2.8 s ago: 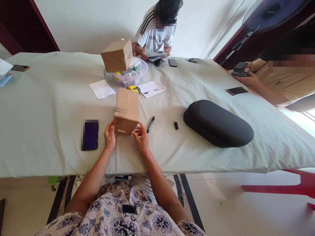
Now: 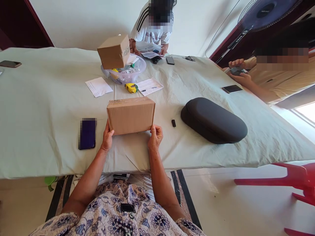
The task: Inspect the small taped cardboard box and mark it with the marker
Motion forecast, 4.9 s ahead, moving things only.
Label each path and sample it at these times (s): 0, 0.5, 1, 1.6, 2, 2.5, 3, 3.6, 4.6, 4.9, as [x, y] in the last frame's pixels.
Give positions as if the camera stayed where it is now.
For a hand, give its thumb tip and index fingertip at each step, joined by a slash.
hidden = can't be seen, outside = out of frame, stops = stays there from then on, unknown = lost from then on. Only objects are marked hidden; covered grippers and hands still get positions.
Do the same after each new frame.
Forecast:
small taped cardboard box: [131, 116] [132, 117] [132, 116] [132, 116] [131, 117] [127, 118] [125, 115] [127, 109] [122, 112] [120, 110]
left hand: [113, 130]/[113, 118] [115, 129]/[109, 119] [115, 129]/[110, 120] [117, 129]/[111, 120] [119, 126]/[108, 116] [123, 123]/[106, 121] [116, 116]/[106, 107] [123, 124]/[122, 115] [110, 125]/[112, 116] [103, 125]/[105, 117]
right hand: [153, 126]/[151, 128] [152, 129]/[148, 130] [152, 126]/[149, 128] [141, 120]/[155, 116] [135, 122]/[154, 118] [130, 124]/[150, 119] [138, 128]/[143, 124] [126, 127]/[126, 129] [139, 124]/[136, 122] [139, 125]/[138, 121]

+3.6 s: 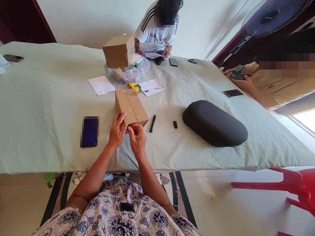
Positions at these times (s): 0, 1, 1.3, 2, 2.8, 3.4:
small taped cardboard box: [131, 109] [126, 111] [123, 109] [127, 110] [124, 107] [131, 108]
left hand: [126, 123]/[125, 114] [114, 124]/[116, 114] [106, 124]/[108, 115] [115, 118]/[116, 120] [105, 119]/[112, 118] [113, 119]/[124, 121]
right hand: [129, 127]/[129, 128] [142, 124]/[139, 122] [142, 125]/[141, 121] [139, 127]/[139, 123] [138, 128]/[139, 124] [133, 129]/[135, 131]

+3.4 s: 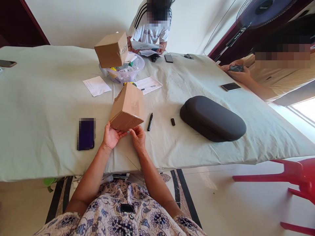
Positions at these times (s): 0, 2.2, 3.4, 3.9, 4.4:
small taped cardboard box: [127, 108] [125, 114] [129, 118] [133, 122] [131, 118]
left hand: [109, 120]/[121, 121] [118, 131]/[107, 118] [112, 139]/[106, 117] [116, 141]/[106, 119] [114, 133]/[109, 119]
right hand: [129, 129]/[132, 131] [124, 133]/[128, 135] [152, 127]/[149, 128] [152, 125]/[156, 121] [145, 125]/[151, 121]

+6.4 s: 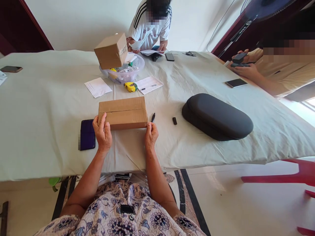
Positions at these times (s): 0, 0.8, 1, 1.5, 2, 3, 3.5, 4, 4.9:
small taped cardboard box: [123, 113] [121, 114] [119, 112] [127, 112] [129, 110] [118, 107] [113, 106] [122, 108] [109, 113]
left hand: [106, 123]/[105, 114] [104, 124]/[103, 114] [98, 124]/[98, 115] [104, 126]/[105, 117] [109, 126]/[111, 120] [113, 127]/[114, 123] [110, 127]/[113, 124] [123, 130]/[122, 131] [96, 127]/[84, 118]
right hand: [150, 123]/[145, 125] [150, 131]/[146, 125] [152, 128]/[149, 124] [154, 126]/[151, 119] [142, 123]/[140, 119] [139, 127]/[137, 123] [138, 129]/[138, 125] [144, 127]/[148, 122] [146, 124]/[145, 120]

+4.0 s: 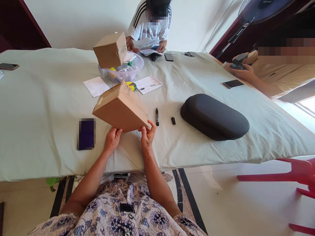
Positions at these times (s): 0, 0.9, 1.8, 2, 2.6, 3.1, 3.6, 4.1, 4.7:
small taped cardboard box: [121, 108] [108, 112] [126, 115] [126, 115] [126, 115] [126, 116] [129, 114] [129, 108] [129, 105]
left hand: [122, 129]/[121, 130] [95, 127]/[82, 117] [124, 120]/[101, 108] [125, 120]/[106, 109] [117, 119]/[108, 110] [114, 119]/[110, 111] [116, 112]/[109, 104] [128, 121]/[122, 104] [129, 123]/[117, 107]
right hand: [143, 126]/[147, 122] [146, 124]/[144, 120] [140, 122]/[154, 113] [131, 120]/[148, 110] [147, 118]/[149, 113] [149, 112]/[147, 103] [147, 119]/[149, 113] [143, 118]/[144, 117] [133, 122]/[139, 122]

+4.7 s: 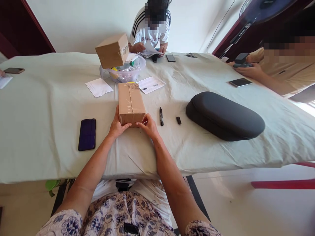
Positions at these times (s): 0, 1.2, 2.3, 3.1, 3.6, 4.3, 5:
left hand: [131, 123]/[119, 106] [128, 118]/[126, 110] [127, 116]/[123, 112] [132, 121]/[114, 110] [124, 116]/[120, 107] [110, 113]/[115, 104] [108, 111]/[113, 104]
right hand: [135, 122]/[142, 122] [129, 129]/[147, 107] [134, 123]/[142, 109] [133, 124]/[138, 115] [151, 113]/[156, 108] [157, 112]/[155, 115] [155, 113]/[155, 112]

